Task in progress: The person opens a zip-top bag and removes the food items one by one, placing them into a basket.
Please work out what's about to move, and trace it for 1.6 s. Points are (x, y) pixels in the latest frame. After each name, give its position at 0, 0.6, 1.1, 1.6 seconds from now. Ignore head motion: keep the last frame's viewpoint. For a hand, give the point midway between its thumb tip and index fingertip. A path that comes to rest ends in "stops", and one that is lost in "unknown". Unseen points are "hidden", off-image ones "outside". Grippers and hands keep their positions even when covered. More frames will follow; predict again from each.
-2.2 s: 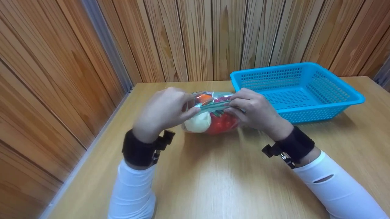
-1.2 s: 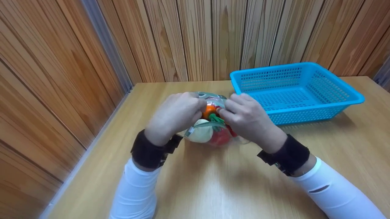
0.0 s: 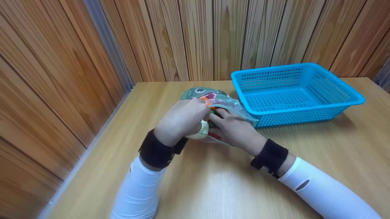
clear zip-top bag with green print: (212, 111) (213, 107) (216, 117) (218, 116)
orange carrot with green top: (207, 103) (212, 109) (233, 103) (252, 92)
left hand: (204, 122) (202, 117) (206, 118) (205, 114)
right hand: (209, 126) (212, 122) (257, 90) (281, 74)

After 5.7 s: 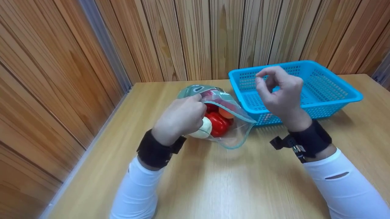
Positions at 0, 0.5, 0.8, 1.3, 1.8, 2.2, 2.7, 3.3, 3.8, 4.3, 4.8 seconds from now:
clear zip-top bag with green print: hidden (213, 114) (213, 107) (213, 108) (214, 108) (213, 104) (210, 104) (210, 112) (213, 115) stops
white garlic bulb: (203, 128) (203, 128) (203, 128) (203, 138) (212, 143) (213, 139) (216, 132) (230, 117) (240, 100) (257, 86) (258, 90)

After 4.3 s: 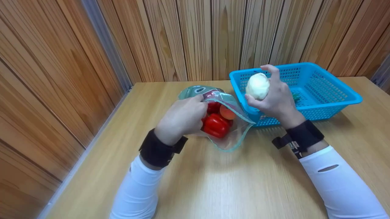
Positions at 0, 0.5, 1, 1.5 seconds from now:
white garlic bulb: (258, 87) (259, 91) (258, 106) hidden
right hand: (257, 83) (256, 88) (259, 99) (247, 96)

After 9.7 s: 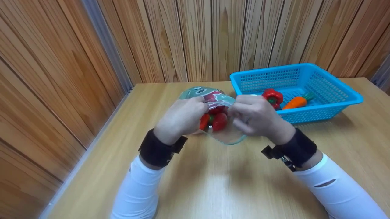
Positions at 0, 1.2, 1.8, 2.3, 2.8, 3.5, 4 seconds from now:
red strawberry with pale top: (219, 122) (222, 130) (223, 134) (216, 132) (218, 131) (223, 130) (267, 89)
right hand: (235, 115) (223, 135) (224, 137) (217, 140) unknown

